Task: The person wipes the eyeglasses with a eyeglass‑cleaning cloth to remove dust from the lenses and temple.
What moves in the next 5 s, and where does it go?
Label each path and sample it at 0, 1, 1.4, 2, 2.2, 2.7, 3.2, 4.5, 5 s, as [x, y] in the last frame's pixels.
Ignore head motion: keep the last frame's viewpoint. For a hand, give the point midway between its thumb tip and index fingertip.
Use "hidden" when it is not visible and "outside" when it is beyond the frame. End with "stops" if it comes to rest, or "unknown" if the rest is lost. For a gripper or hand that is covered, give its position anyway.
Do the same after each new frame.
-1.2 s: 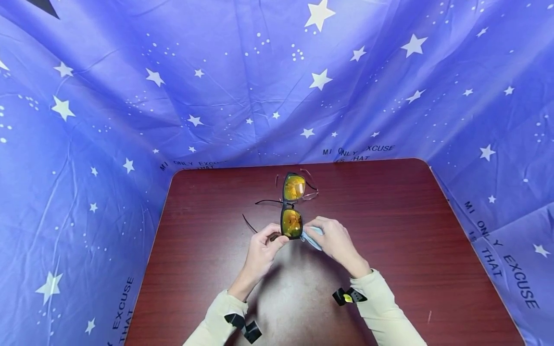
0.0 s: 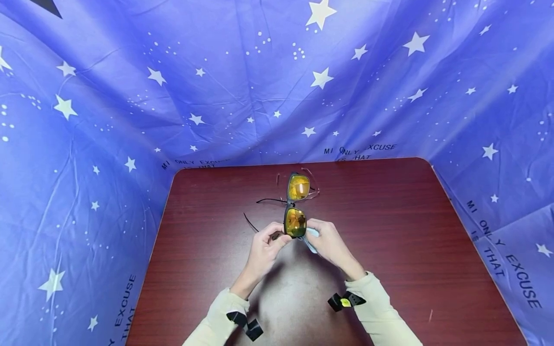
sunglasses with yellow mirrored lenses: [295, 205] [294, 207] [288, 206] [296, 213] [295, 211] [297, 213] [298, 213] [301, 217] [294, 213]
light blue cleaning cloth: [312, 238] [313, 237] [316, 226] [309, 212] [311, 212] [312, 213] [311, 217] [313, 218] [327, 215]
right hand: [309, 232] [313, 231] [324, 216] [320, 207] [321, 211] [321, 209] [321, 213] [324, 214] [335, 206]

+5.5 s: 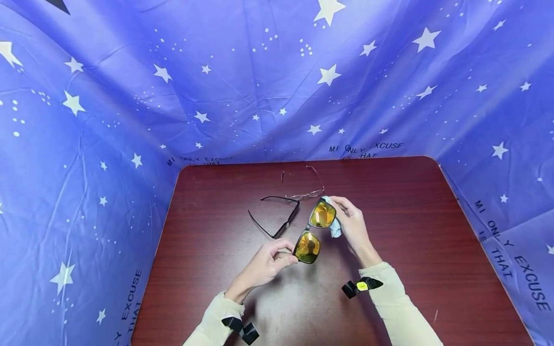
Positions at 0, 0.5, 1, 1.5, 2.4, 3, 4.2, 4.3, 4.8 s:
sunglasses with yellow mirrored lenses: [313, 230] [314, 236] [314, 237] [315, 238] [316, 237] [287, 206] [238, 193] stops
light blue cleaning cloth: [335, 221] [340, 217] [340, 219] [339, 228] [341, 224] [332, 250] [340, 262] stops
left hand: [306, 261] [305, 266] [305, 267] [306, 267] [306, 266] [281, 233] [236, 207] [236, 209] [248, 210]
right hand: [336, 201] [336, 203] [336, 209] [332, 212] [336, 210] [337, 241] [343, 251] stops

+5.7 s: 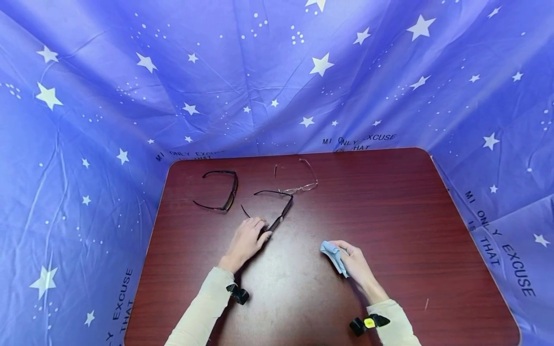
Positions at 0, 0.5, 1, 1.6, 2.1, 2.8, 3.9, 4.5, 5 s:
black sunglasses with dark lenses: [282, 214] [283, 214] [289, 215] [302, 212] [305, 211] [305, 213] [304, 211] [298, 213] [300, 219]
light blue cleaning cloth: [333, 257] [334, 255] [319, 236] [296, 221] [301, 217] [297, 226] [298, 223] [302, 217] [308, 212]
left hand: [276, 230] [275, 231] [280, 231] [292, 228] [295, 229] [295, 230] [295, 229] [291, 231] [293, 236]
right hand: [337, 247] [338, 245] [327, 224] [304, 217] [309, 214] [305, 222] [307, 220] [317, 215] [321, 205]

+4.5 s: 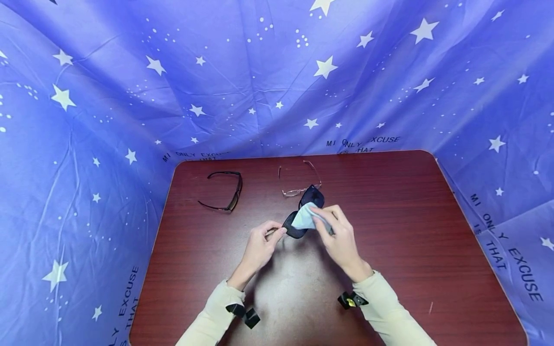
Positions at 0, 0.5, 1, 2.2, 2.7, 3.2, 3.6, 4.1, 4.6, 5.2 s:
black sunglasses with dark lenses: [301, 210] [304, 216] [303, 217] [304, 217] [304, 219] [304, 219] [305, 221] [311, 225] [313, 229] [315, 227]
light blue cleaning cloth: [306, 217] [312, 213] [309, 217] [314, 212] [309, 221] [309, 223] [307, 217] [303, 236] stops
left hand: [294, 231] [297, 236] [296, 236] [296, 236] [295, 237] [294, 236] [297, 236] [303, 246] stops
right hand: [320, 215] [324, 205] [322, 210] [326, 206] [322, 214] [322, 216] [320, 212] [302, 234] stops

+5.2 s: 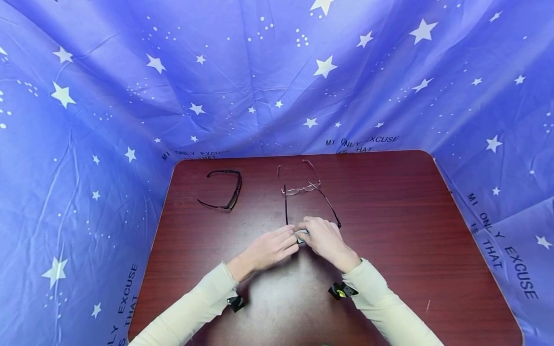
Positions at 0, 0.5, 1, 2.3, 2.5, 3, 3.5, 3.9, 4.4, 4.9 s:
light blue cleaning cloth: [301, 235] [300, 234] [300, 236] [314, 219] [316, 225] [316, 227] [310, 229] [310, 230] [313, 227] [316, 224]
right hand: [304, 233] [303, 236] [301, 237] [318, 212] [322, 219] [327, 228] [323, 231] [324, 231] [327, 229] [329, 227]

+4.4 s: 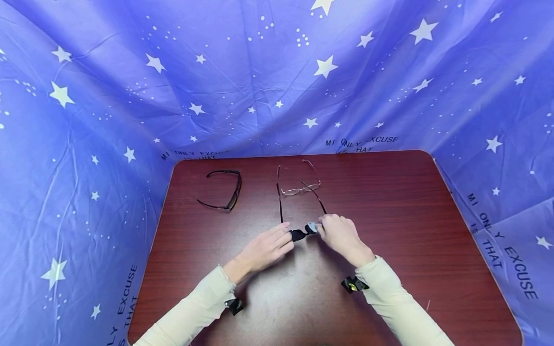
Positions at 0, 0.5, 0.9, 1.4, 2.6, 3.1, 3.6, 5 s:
black sunglasses with dark lenses: [306, 232] [305, 231] [307, 232] [304, 224] [281, 190] [275, 190] [273, 188] [278, 190]
light blue cleaning cloth: [313, 228] [316, 225] [313, 229] [317, 213] [299, 225] [313, 215] [312, 215] [303, 224]
left hand: [297, 245] [296, 245] [298, 245] [291, 236] [287, 214] [280, 212] [279, 211] [282, 214]
right hand: [327, 229] [329, 227] [326, 230] [328, 208] [312, 222] [327, 215] [325, 213] [313, 221]

